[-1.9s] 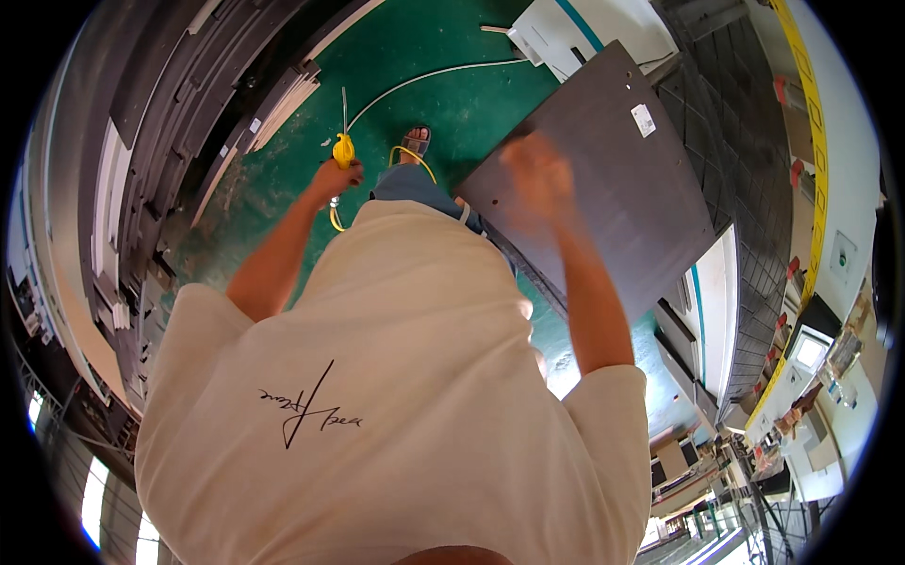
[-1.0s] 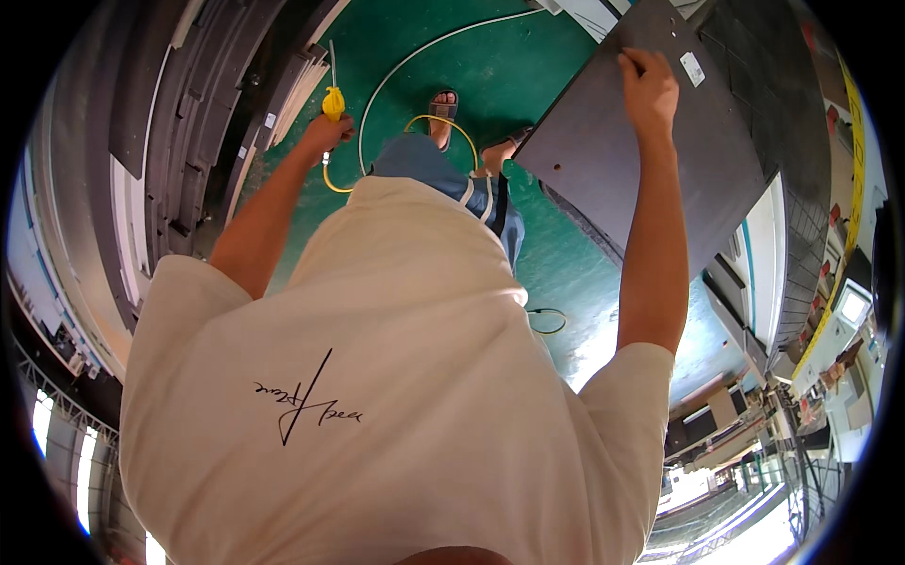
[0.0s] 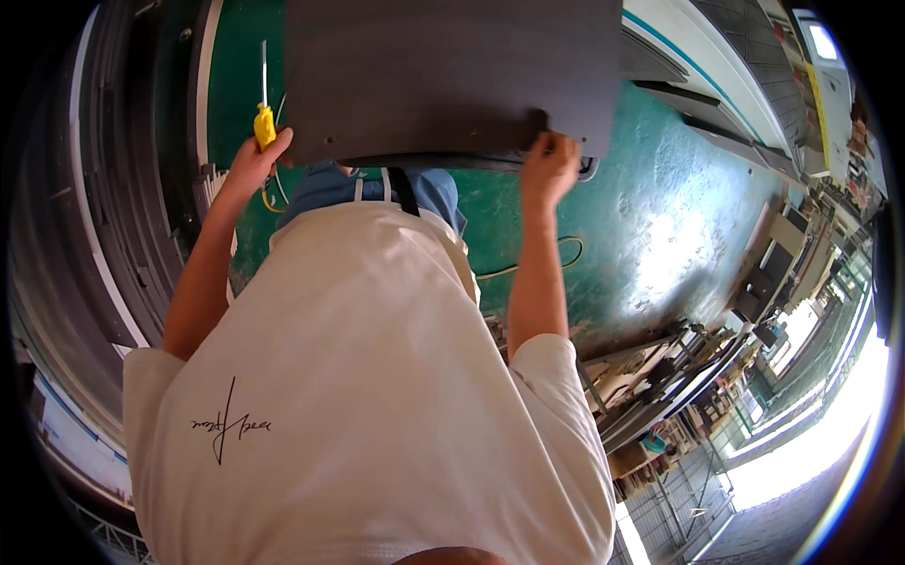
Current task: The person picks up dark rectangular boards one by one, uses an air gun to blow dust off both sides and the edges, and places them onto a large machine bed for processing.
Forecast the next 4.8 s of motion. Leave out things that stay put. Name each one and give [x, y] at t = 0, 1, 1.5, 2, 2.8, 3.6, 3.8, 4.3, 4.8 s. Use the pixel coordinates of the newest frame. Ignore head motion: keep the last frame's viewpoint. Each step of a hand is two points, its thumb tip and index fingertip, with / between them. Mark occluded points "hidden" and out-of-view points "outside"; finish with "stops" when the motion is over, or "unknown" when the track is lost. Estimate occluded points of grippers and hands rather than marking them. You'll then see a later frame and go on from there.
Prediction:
dark brown rectangular board: [452, 64] [476, 42] [471, 48] [464, 65] [458, 45] stops
yellow air gun with hose: [264, 127] [244, 165] [246, 158] [252, 144] [219, 153] [238, 196] [237, 4] [588, 13] [185, 167]
small metal scraper blade: [546, 130] outside [613, 41] [604, 146] hidden [410, 112] [470, 102] [610, 125] [614, 131]
left hand: [289, 134]/[289, 138] [280, 156]/[268, 166] [282, 148]/[277, 157] [288, 140]/[284, 149] [226, 173]/[218, 165] [232, 215]/[213, 209] [252, 31]/[224, 52] [565, 44]/[531, 37] [179, 201]/[157, 203]
right hand: [545, 136]/[548, 139] outside [598, 119]/[598, 120] [602, 149]/[602, 146] [302, 167]/[301, 169] [417, 125]/[420, 125] [476, 117]/[473, 115] [607, 135]/[604, 133] [612, 140]/[610, 141]

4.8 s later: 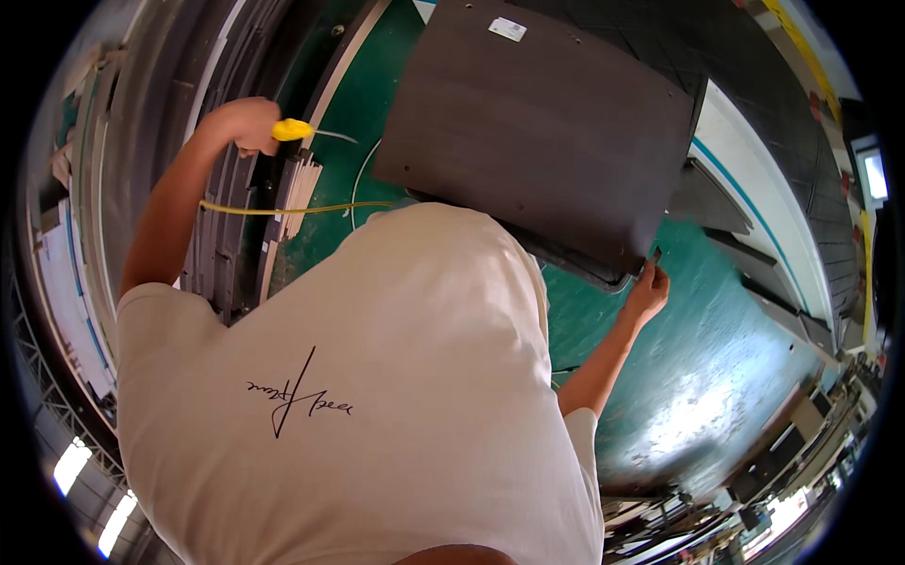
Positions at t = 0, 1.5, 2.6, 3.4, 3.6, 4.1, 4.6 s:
dark brown rectangular board: [534, 130] [610, 24] [573, 116] [565, 106] stops
yellow air gun with hose: [291, 130] outside [396, 98] [336, 141] [303, 163] [273, 160] [286, 179]
small metal scraper blade: [656, 256] [794, 127] hidden [663, 60] [639, 45] [569, 10] outside
left hand: [274, 151]/[258, 142] outside [420, 113]/[408, 120] [357, 147]/[358, 152] [316, 170]/[317, 175] [289, 166]/[289, 172] [307, 180]/[309, 185]
right hand: [651, 262]/[650, 264] [785, 133]/[782, 122] [646, 62]/[647, 66] [659, 66]/[665, 70] [533, 8]/[536, 11] [515, 2]/[522, 7] outside

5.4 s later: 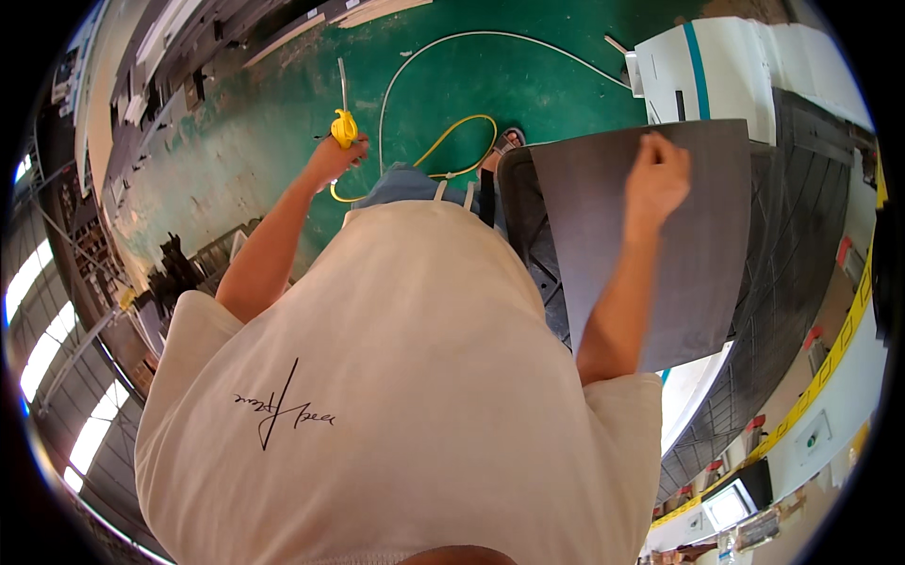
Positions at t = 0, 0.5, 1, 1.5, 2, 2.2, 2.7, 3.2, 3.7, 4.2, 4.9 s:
yellow air gun with hose: [344, 130] [335, 214] [357, 250] [379, 325] [403, 295] [414, 303] [444, 345] [439, 354] [441, 360] [426, 331] [477, 396]
small metal scraper blade: [646, 127] [606, 128] [553, 138] [577, 316] [576, 406] [584, 396] [728, 324] [737, 327] [726, 323] [678, 334] [595, 347]
left hand: [366, 148]/[366, 145] [357, 224]/[359, 226] [373, 260]/[374, 258] [399, 329]/[400, 327] [424, 308]/[425, 303] [429, 313]/[427, 314] [461, 353]/[459, 346] [457, 360]/[456, 355] [457, 366]/[457, 362] [433, 341]/[419, 324] [470, 404]/[455, 396]
right hand: [630, 138]/[628, 142] [583, 143]/[583, 143] [562, 146]/[562, 138] [573, 268]/[566, 266] [589, 404]/[584, 402] [591, 388]/[593, 384] [721, 332]/[722, 329] [734, 329]/[736, 326] [726, 330]/[728, 327] [601, 370]/[600, 369] [594, 357]/[600, 352]

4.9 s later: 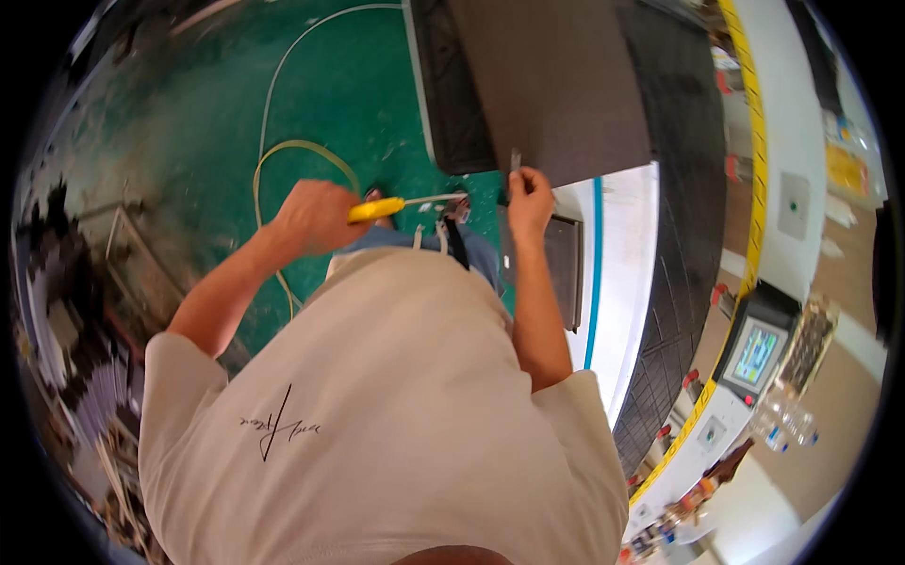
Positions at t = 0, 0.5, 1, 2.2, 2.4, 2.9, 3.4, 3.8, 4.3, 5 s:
dark brown rectangular board: [552, 78] [552, 78] [552, 78] [548, 76] [558, 78] [572, 85] [674, 136] [650, 102] [615, 117] [640, 104]
yellow air gun with hose: [376, 209] [472, 85] [566, 105] [620, 308] [556, 331] [552, 343] [600, 314] [576, 288] [658, 269] [678, 65]
small metal scraper blade: [515, 161] [665, 183] [827, 269] hidden hidden hidden hidden hidden hidden hidden
left hand: [367, 221]/[345, 220] [470, 109]/[432, 111] [580, 120]/[567, 117] [496, 191]/[548, 169] [526, 205]/[571, 181] [538, 154]/[577, 154] [711, 134]/[722, 133] [725, 134]/[730, 118] [673, 141]/[677, 136] [564, 134]/[594, 97]
right hand: [517, 173]/[521, 171] [667, 196]/[670, 196] [821, 271]/[824, 271] [607, 325]/[592, 319] [564, 351]/[545, 345] [545, 356]/[532, 337] [590, 325]/[575, 323] [575, 302]/[560, 301] [653, 273]/[643, 270] [669, 72]/[665, 83]

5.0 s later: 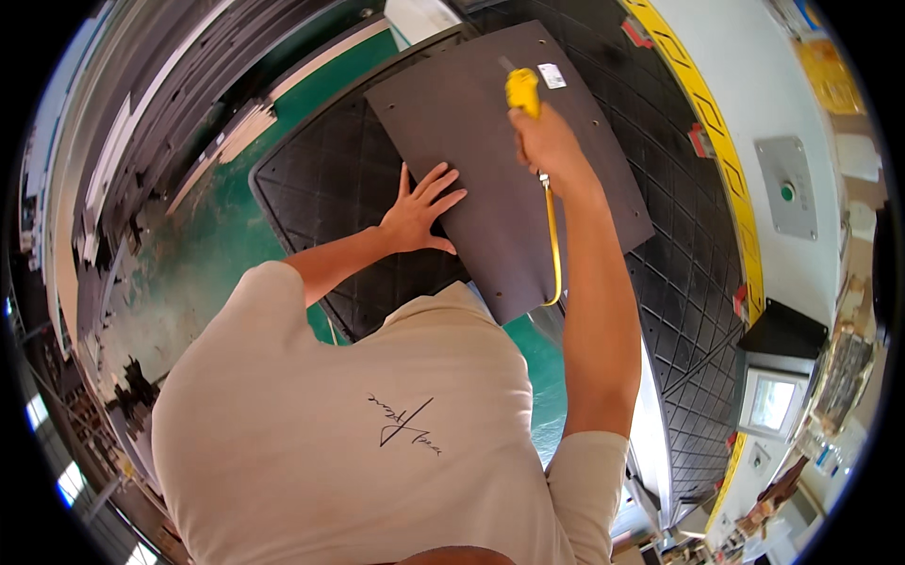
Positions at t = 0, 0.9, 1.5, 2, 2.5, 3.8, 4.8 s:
dark brown rectangular board: [516, 167] [589, 146] [618, 122] [621, 116] [626, 123] [622, 144] [622, 144]
yellow air gun with hose: [523, 92] [595, 362] [653, 309] [760, 265] [621, 357] [502, 444] [522, 413]
left hand: [452, 249]/[464, 190] [535, 202]/[547, 142] [586, 171]/[591, 117] [586, 173]/[593, 122] [584, 165]/[592, 115] [489, 405]/[491, 400] [501, 403]/[497, 397]
right hand: [512, 116]/[520, 130] [579, 378]/[578, 363] [614, 349]/[631, 304] [712, 274]/[735, 247] [608, 368]/[606, 363] [492, 450]/[488, 447] [505, 420]/[505, 411]

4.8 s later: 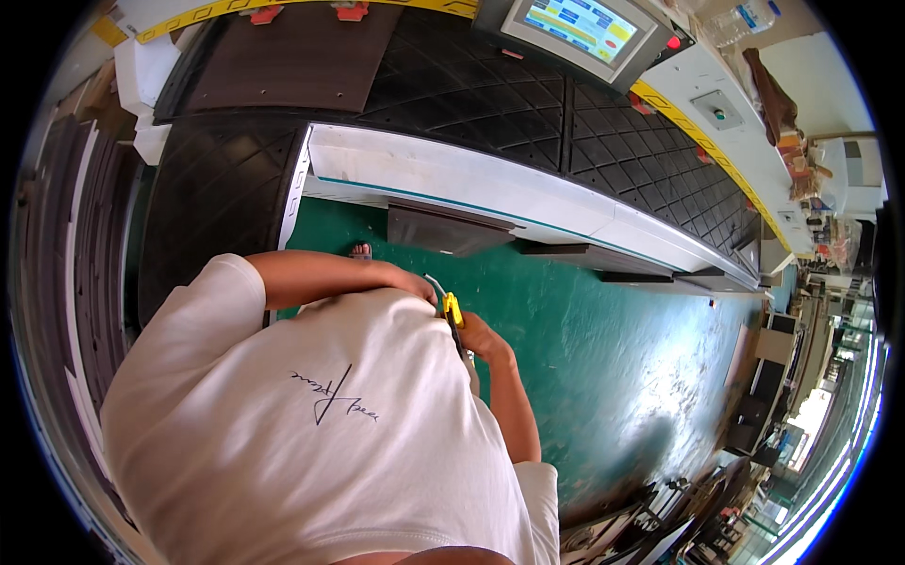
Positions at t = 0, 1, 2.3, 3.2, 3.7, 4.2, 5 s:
yellow air gun with hose: [451, 309] [564, 423] [462, 309] [507, 342] [474, 275] [407, 273] [460, 281]
left hand: [426, 320]/[428, 320] [191, 249]/[195, 244] [450, 298]/[437, 299] [306, 180]/[304, 175] [289, 117]/[272, 97] stops
right hand: [439, 328]/[438, 322] [539, 428]/[530, 408] [432, 327]/[433, 322] [486, 360]/[487, 359] [482, 293]/[464, 276] [416, 285]/[397, 281] [451, 297]/[442, 282]

